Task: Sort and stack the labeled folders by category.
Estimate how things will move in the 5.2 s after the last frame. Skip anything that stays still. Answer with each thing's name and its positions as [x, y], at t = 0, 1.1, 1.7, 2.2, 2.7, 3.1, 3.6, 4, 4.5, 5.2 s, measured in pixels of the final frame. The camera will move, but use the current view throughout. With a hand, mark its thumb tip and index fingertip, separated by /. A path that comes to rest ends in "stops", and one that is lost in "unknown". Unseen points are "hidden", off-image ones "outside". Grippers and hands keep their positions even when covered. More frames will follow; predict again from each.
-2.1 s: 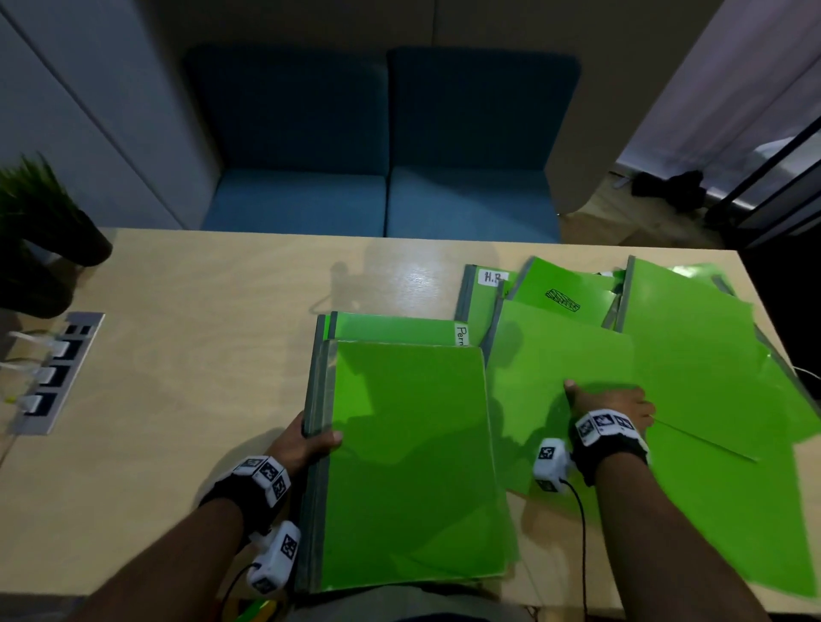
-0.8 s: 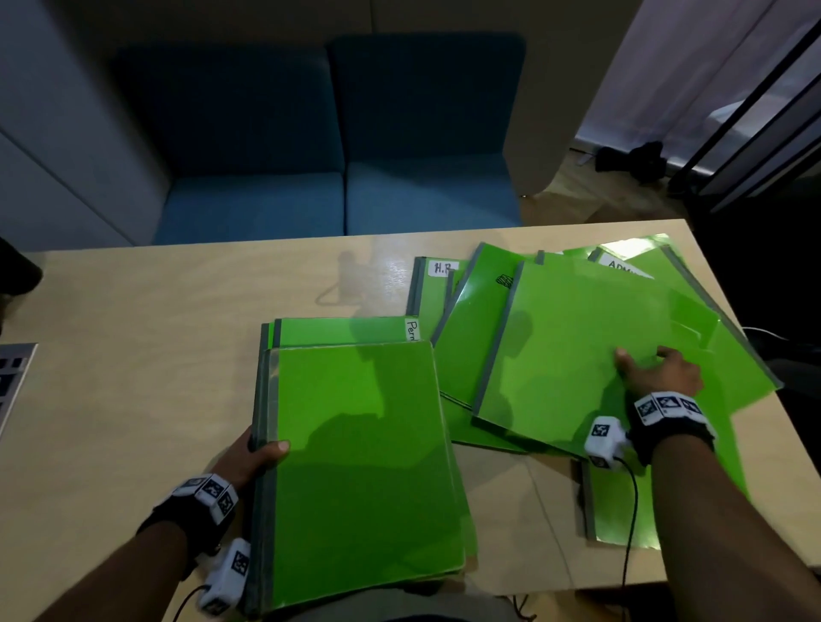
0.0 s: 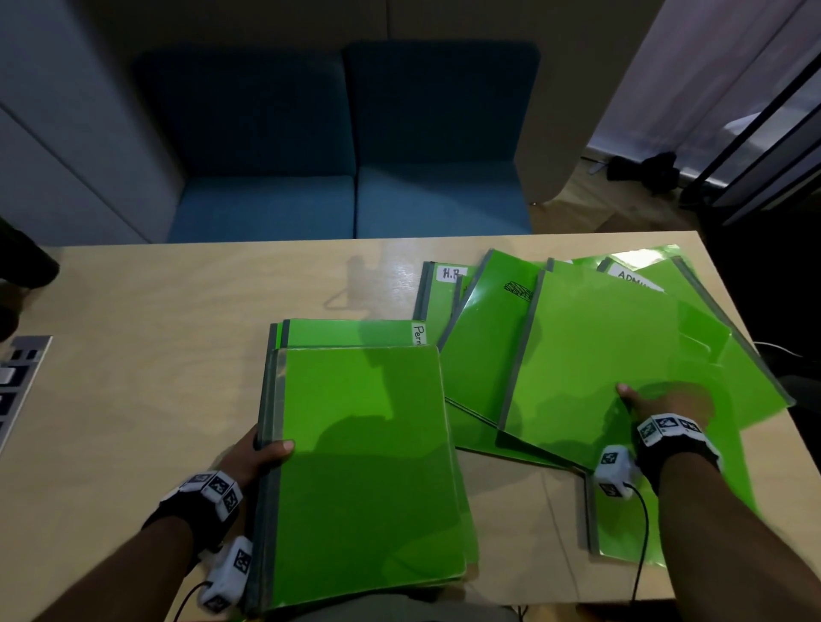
stack of green folders: [366, 464] [357, 481] [365, 460] stops
plain green folder: [600, 369] [476, 368] [369, 455] [361, 458] stops
green folder with black H.R label: [680, 475] [680, 475] [680, 475] [680, 475] [661, 462] [612, 436] [605, 423] [578, 411] [567, 361] [446, 305]
left hand: [297, 447]/[290, 421] [292, 441]/[289, 416] [280, 443]/[282, 424] [293, 423]/[284, 425] [294, 440]/[285, 423] [295, 443]/[290, 429] [291, 442]/[288, 424] [293, 439]/[286, 424] [295, 438]/[285, 426] [299, 437]/[288, 420]
right hand: [614, 399]/[659, 391] [516, 360]/[539, 352] [415, 389]/[434, 338] [392, 379]/[418, 351] [593, 412]/[626, 419] [598, 403]/[651, 405] [614, 401]/[699, 428] [612, 386]/[653, 396] [618, 346]/[655, 349] [524, 282]/[541, 285]

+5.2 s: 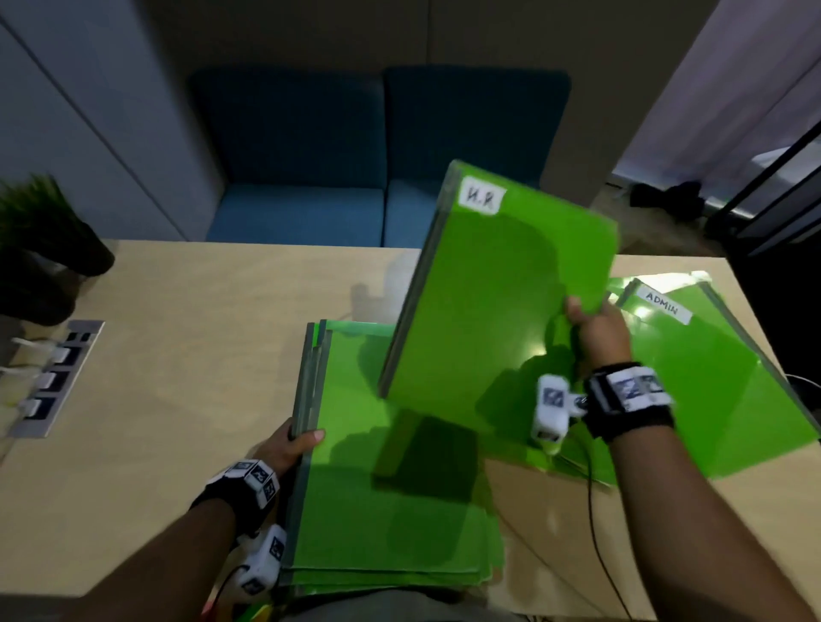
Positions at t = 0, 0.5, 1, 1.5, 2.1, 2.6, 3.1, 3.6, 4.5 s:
green folder with black H.R label: [500, 305] [394, 448] [390, 456] [395, 465] [396, 469] [389, 475] [383, 542] [378, 560] hidden
green folder with scribbled-out label: [534, 343] [534, 343] [534, 343] [555, 365] [566, 359] [504, 349] [403, 401] [357, 412] [388, 455]
left hand: [336, 429]/[320, 415] [310, 419]/[310, 434] [324, 423]/[316, 412] [323, 429]/[324, 416] [328, 423]/[320, 414] [329, 426]/[320, 411] [314, 429]/[317, 408] [313, 420]/[316, 415] [329, 453]/[314, 416]
right hand: [558, 295]/[574, 299] [458, 339]/[478, 319] [414, 361]/[429, 347] [559, 381]/[624, 395] [592, 369]/[650, 373] [542, 356]/[560, 346] [464, 340]/[490, 311] [433, 360]/[446, 319] [430, 381]/[448, 350]

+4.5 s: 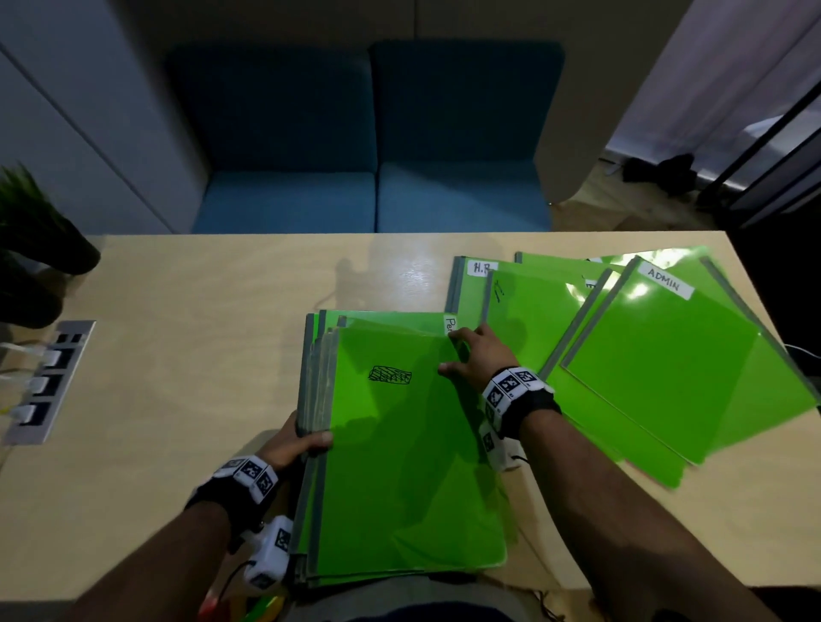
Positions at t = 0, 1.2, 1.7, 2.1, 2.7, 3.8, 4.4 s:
green folder with scribbled-out label: [410, 449] [410, 457] [409, 459] [411, 552] hidden hidden hidden
green folder labeled ADMIN: [661, 359] [634, 369] [630, 314] [418, 426] [388, 445] [390, 453] [400, 456]
green folder with red HR label: [532, 321] [532, 321] [532, 321] [532, 321] [532, 321] [532, 321] [546, 360]
left hand: [340, 446]/[320, 408] [331, 438]/[327, 409] [338, 439]/[328, 413] [329, 433]/[319, 408] [326, 440]/[317, 404] [331, 437]/[322, 405] [332, 423]/[324, 405]
right hand: [437, 368]/[452, 335] [624, 417]/[656, 414] [692, 335]/[702, 333] [476, 395]/[490, 384] [447, 375]/[479, 337] [450, 353]/[484, 344] [554, 365]/[597, 363]

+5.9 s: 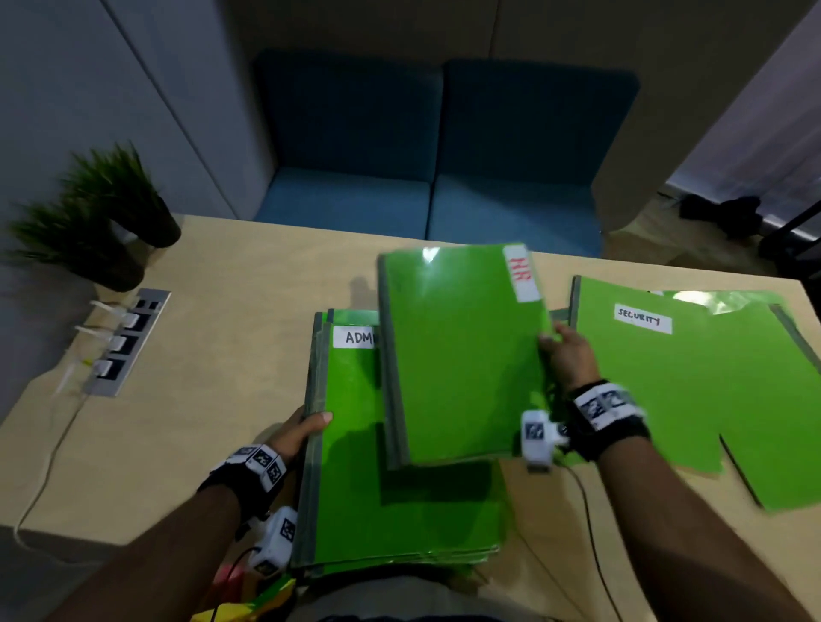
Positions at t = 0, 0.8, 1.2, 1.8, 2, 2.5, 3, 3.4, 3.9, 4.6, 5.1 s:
stack of green folders: [398, 455] [403, 435] [404, 435] [428, 448] [428, 450] [428, 456] [428, 456] [428, 455] [429, 455] [429, 454] [422, 457]
green folder with red HR label: [464, 355] [405, 417] [407, 427] [433, 447] [435, 452] [440, 460] [440, 458] [441, 458] [438, 458] [437, 457] [378, 499]
green folder labeled SECURITY: [648, 372] [648, 372] [648, 372] [648, 372] [638, 377] [600, 394] [596, 372] [589, 357] [643, 217] [681, 208] [493, 333]
left hand: [328, 414]/[313, 403] [334, 409]/[331, 400] [346, 405]/[344, 391] [378, 424]/[346, 385] [379, 431]/[346, 388] [379, 433]/[351, 394] [381, 434]/[349, 400] [379, 433]/[348, 396] [383, 428]/[354, 404] [381, 430]/[343, 392] [379, 420]/[338, 393]
right hand: [540, 340]/[537, 329] [450, 358]/[478, 332] [451, 359]/[480, 364] [523, 358]/[536, 367] [554, 390]/[575, 376] [613, 437]/[653, 420] [625, 423]/[637, 409] [626, 389]/[647, 385] [722, 259]/[748, 252] [742, 245]/[741, 246] [547, 357]/[544, 357]

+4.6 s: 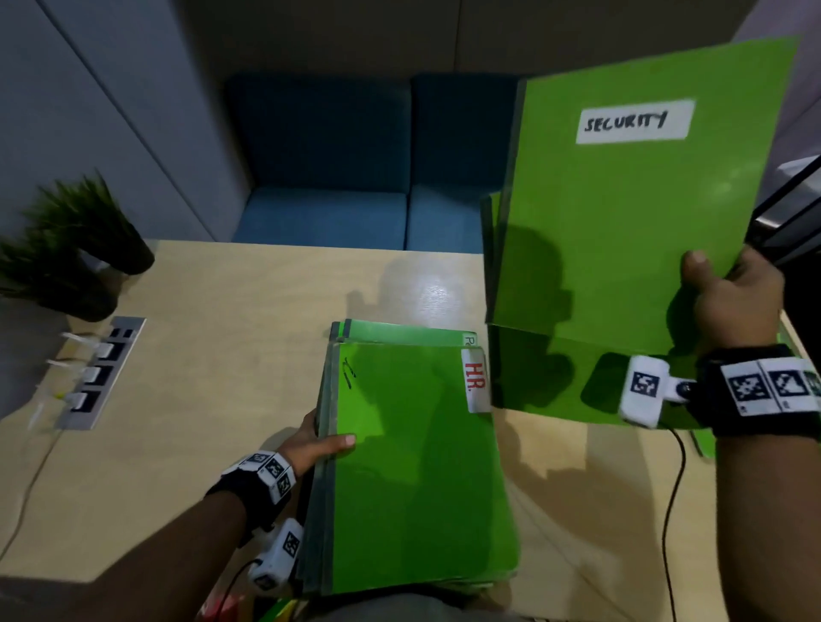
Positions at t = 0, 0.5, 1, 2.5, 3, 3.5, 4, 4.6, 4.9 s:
green folder with red HR label: [418, 464] [362, 512] hidden hidden hidden hidden hidden hidden hidden
green folder labeled SECURITY: [635, 205] [470, 337] [427, 428] [430, 444] [433, 445] [432, 446] [426, 445] stops
plain green folder: [737, 381] [737, 381] [737, 381] [615, 423] [642, 405] [608, 404] [601, 428] [564, 378] [556, 403]
green folder with blank label and small H.R tag: [675, 287] [675, 287] [675, 287] [552, 337] [552, 344] [557, 343] [555, 340] [518, 295] [537, 308]
left hand: [361, 442]/[325, 406] [359, 432]/[321, 408] [340, 437]/[324, 406] [360, 451]/[339, 411] [360, 451]/[328, 408] [359, 449]/[330, 408] [350, 442]/[339, 415] [359, 454]/[340, 415] [346, 452]/[317, 422]
right hand: [689, 237]/[690, 238] [523, 357]/[520, 357] [477, 408]/[487, 390] [609, 403]/[667, 389] [719, 379]/[740, 362] [541, 368]/[523, 355] [627, 414]/[678, 426] [609, 321]/[625, 306] [575, 355]/[613, 329]

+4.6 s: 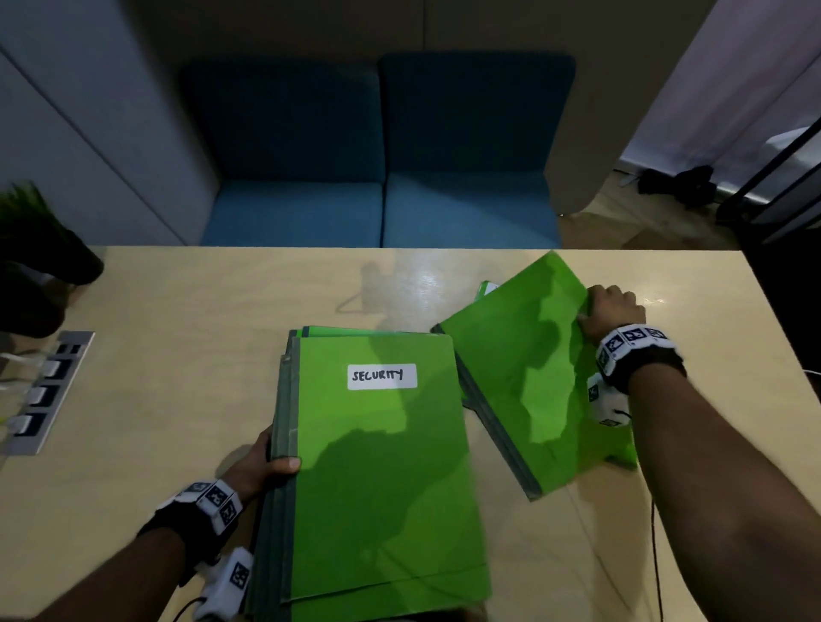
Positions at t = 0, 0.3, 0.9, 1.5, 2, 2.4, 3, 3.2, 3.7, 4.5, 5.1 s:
green folder labeled SECURITY: [382, 462] [383, 461] [384, 458] [388, 451] [382, 448] [354, 529] hidden hidden hidden hidden hidden
plain green folder: [539, 375] [529, 395] [574, 408] [592, 288] [556, 235] [408, 408] [344, 485] [342, 486] [347, 485] stops
green folder with blank label and small H.R tag: [488, 291] [509, 303] [544, 310] [615, 134] [577, 69] [425, 272] [359, 336] [357, 335] [349, 341] hidden hidden
left hand: [311, 474]/[298, 429] [300, 470]/[278, 435] [309, 474]/[297, 426] [299, 460]/[285, 428] [303, 472]/[281, 430] [295, 464]/[278, 424] [316, 443]/[287, 421] [317, 446]/[286, 421] [313, 440]/[287, 414] [320, 455]/[285, 417] [317, 455]/[288, 418]
right hand: [580, 317]/[596, 300] [547, 353]/[586, 324] [636, 353]/[646, 339] [674, 269]/[690, 240] [640, 215]/[672, 191] [485, 349]/[489, 338] [407, 389]/[441, 393] [409, 405]/[433, 409] [370, 351]/[380, 303] [301, 377]/[315, 338] [294, 383]/[308, 347]

